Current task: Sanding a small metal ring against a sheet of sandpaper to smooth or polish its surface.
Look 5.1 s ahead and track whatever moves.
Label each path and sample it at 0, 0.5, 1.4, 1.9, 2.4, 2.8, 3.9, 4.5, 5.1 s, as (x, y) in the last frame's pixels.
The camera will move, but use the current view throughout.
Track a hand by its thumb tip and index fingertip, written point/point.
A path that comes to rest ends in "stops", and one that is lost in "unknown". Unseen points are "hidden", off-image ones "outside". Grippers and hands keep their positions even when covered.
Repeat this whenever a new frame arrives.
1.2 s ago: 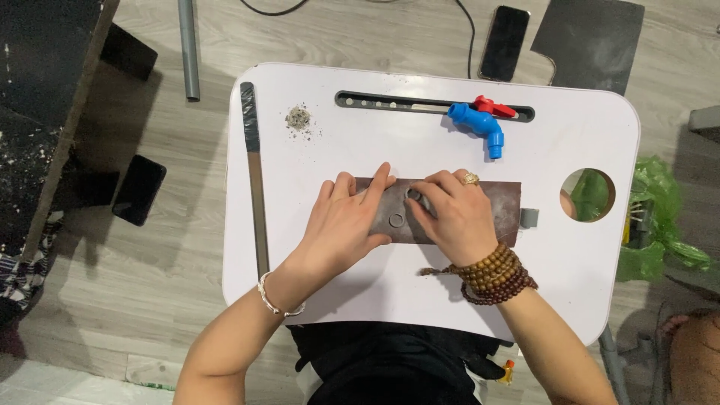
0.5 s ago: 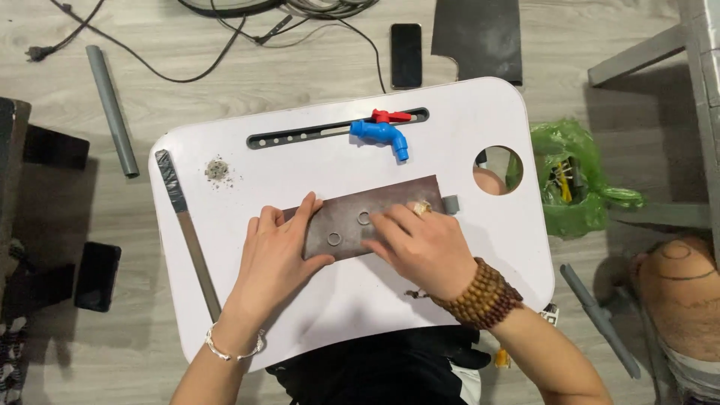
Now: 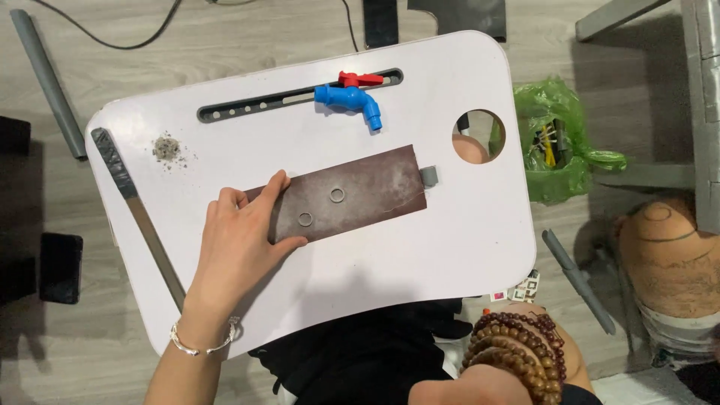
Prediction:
small gray metal ring: (336, 195) (336, 195) (341, 179) (359, 180) (379, 169) (367, 191) (374, 211) (386, 204) (401, 201)
right hand: (423, 403)/outside (347, 211)/(330, 199) (344, 187)/(338, 170) (363, 189)/(357, 171) (377, 174)/(377, 164) (367, 195)/(365, 184) (371, 215)/(370, 206) (380, 212)/(380, 202) (395, 204)/(397, 197)

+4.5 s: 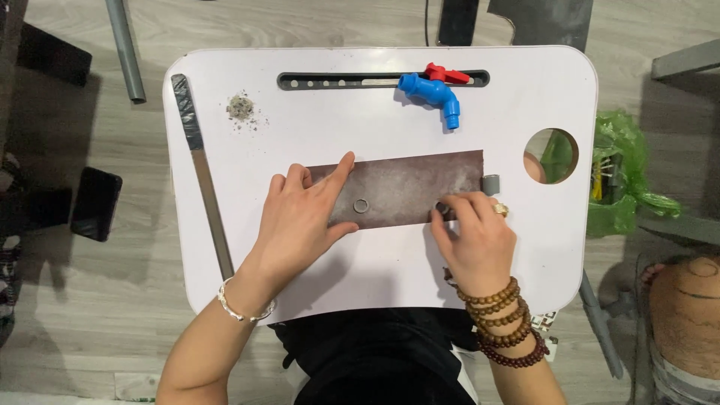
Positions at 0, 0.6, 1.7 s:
small gray metal ring: (442, 208) (457, 207) (423, 213)
right hand: (436, 214)/(439, 205) (451, 209)/(456, 203) (420, 218)/(421, 206)

